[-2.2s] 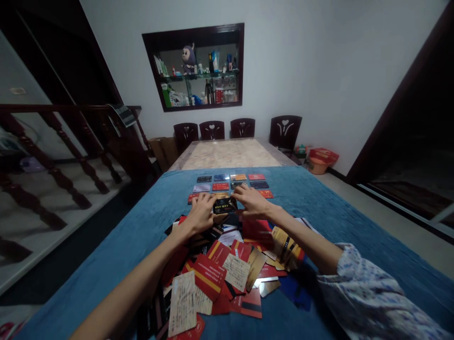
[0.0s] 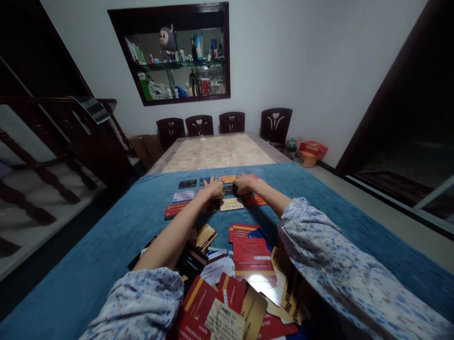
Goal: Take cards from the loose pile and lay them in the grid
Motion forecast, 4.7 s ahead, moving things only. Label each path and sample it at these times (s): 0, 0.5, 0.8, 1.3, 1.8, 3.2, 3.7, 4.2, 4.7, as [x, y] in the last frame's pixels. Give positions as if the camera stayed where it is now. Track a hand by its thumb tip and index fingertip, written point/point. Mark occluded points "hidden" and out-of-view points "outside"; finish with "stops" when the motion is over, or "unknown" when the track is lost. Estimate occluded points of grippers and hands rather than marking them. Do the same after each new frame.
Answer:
red card with gold emblem: [251, 251] [251, 251] [251, 251] [251, 251] [251, 251] [251, 251] [250, 245] [249, 235] [247, 234]
right hand: [240, 193]/[235, 189] [240, 193]/[235, 189] [242, 192]/[237, 188] [245, 193]/[243, 192] [250, 202]/[251, 205] [259, 258]/[258, 247] [258, 251]/[257, 245] [264, 239]/[258, 237] [262, 234]/[260, 237]

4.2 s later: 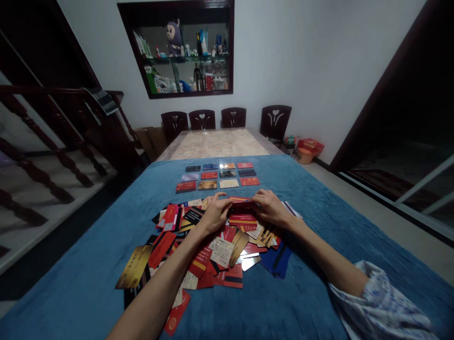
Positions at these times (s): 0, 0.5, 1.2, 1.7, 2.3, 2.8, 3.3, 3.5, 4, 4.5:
red card with gold emblem: [241, 203] [240, 203] [239, 202] [241, 201] [240, 201] [242, 200] [243, 197] [243, 195] [244, 187] [244, 177]
left hand: [229, 205]/[236, 206] [225, 206]/[235, 201] [224, 207]/[234, 198] [225, 207]/[234, 198] [228, 210]/[235, 198] [229, 207]/[237, 194] [232, 200]/[237, 192] [232, 202]/[237, 192] [234, 196]/[239, 185] [235, 183]/[238, 178]
right hand: [252, 206]/[248, 206] [251, 203]/[250, 205] [251, 204]/[244, 196] [252, 206]/[244, 196] [252, 205]/[245, 194] [252, 205]/[246, 193] [253, 202]/[246, 189] [253, 202]/[246, 189] [253, 195]/[248, 184] [253, 182]/[250, 177]

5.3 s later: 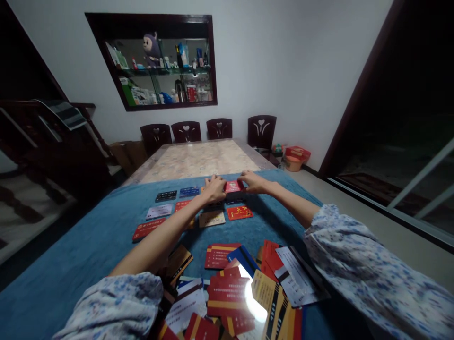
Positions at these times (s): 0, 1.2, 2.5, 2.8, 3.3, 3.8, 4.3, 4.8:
left hand: [225, 193]/[227, 188] [225, 193]/[225, 190] [227, 196]/[231, 192] [231, 208]/[236, 203] [246, 239]/[254, 230] [283, 276]/[287, 265] [289, 285]/[291, 282] [305, 293]/[284, 275]
right hand: [244, 191]/[241, 187] [241, 190]/[240, 189] [260, 194]/[252, 195] [269, 207]/[262, 209] [279, 231]/[276, 234] [295, 244]/[280, 245] [298, 247]/[278, 246] [305, 255]/[281, 247]

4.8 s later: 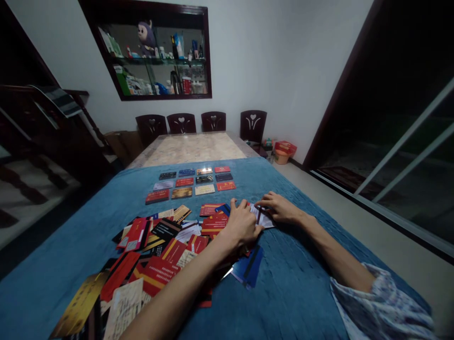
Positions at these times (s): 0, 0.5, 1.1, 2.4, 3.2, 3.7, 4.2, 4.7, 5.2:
pale lavender card: [262, 216] [263, 217] [263, 218] [256, 206] [253, 205] [253, 204] [253, 204] [252, 203] [243, 199]
left hand: [263, 226]/[252, 221] [265, 229]/[257, 223] [265, 227]/[257, 222] [242, 210]/[248, 204] [240, 213]/[245, 205] [243, 214]/[245, 203] [242, 212]/[243, 205] [239, 211]/[242, 205] [231, 207]/[232, 201]
right hand: [269, 211]/[253, 207] [272, 214]/[252, 210] [269, 214]/[255, 212] [264, 206]/[259, 200] [262, 211]/[256, 200] [262, 211]/[254, 196] [261, 211]/[255, 198] [259, 211]/[254, 200] [253, 205]/[247, 194]

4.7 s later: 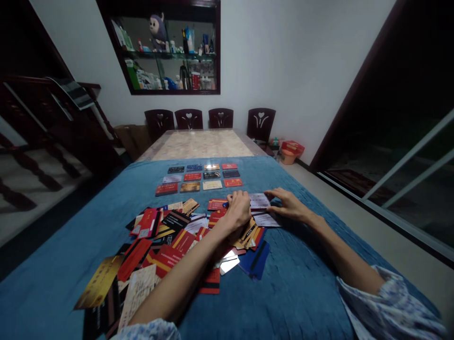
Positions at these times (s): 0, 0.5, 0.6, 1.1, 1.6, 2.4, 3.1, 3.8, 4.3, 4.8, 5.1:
pale lavender card: [259, 200] [250, 195] [245, 195] [218, 196] [196, 190] [173, 181] [170, 179] stops
left hand: [246, 207]/[248, 202] [239, 202]/[239, 197] [235, 202]/[235, 198] [210, 204]/[210, 197] [187, 199]/[191, 193] [168, 188]/[167, 186] [161, 186]/[165, 184] unknown
right hand: [266, 208]/[261, 197] [260, 202]/[254, 191] [255, 201]/[250, 193] [229, 201]/[226, 193] [208, 197]/[207, 191] [185, 187]/[186, 182] [180, 183]/[180, 180] stops

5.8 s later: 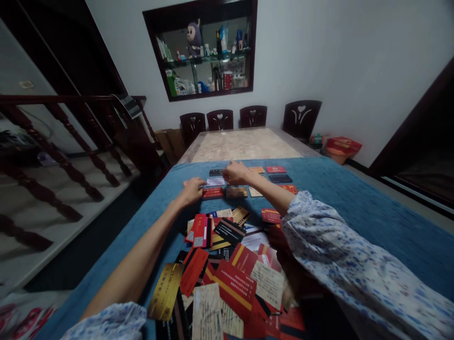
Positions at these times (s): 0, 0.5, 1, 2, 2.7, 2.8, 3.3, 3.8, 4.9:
black card with white text and stripe: [230, 231] [230, 231] [230, 231] [227, 232] [226, 222] [226, 220] [227, 215] stops
left hand: [203, 189]/[208, 187] [205, 207]/[212, 204] [217, 223]/[224, 220] [219, 236]/[230, 224] [216, 222]/[222, 223] [214, 220]/[220, 221] [214, 218]/[221, 217] [216, 221]/[222, 223] [220, 221]/[223, 218]
right hand: [228, 180]/[225, 181] [235, 198]/[234, 200] [236, 223]/[234, 218] [231, 244]/[230, 225] [238, 227]/[233, 224] [239, 224]/[234, 222] [239, 216]/[238, 218] [236, 209]/[233, 208] [228, 214]/[226, 214]

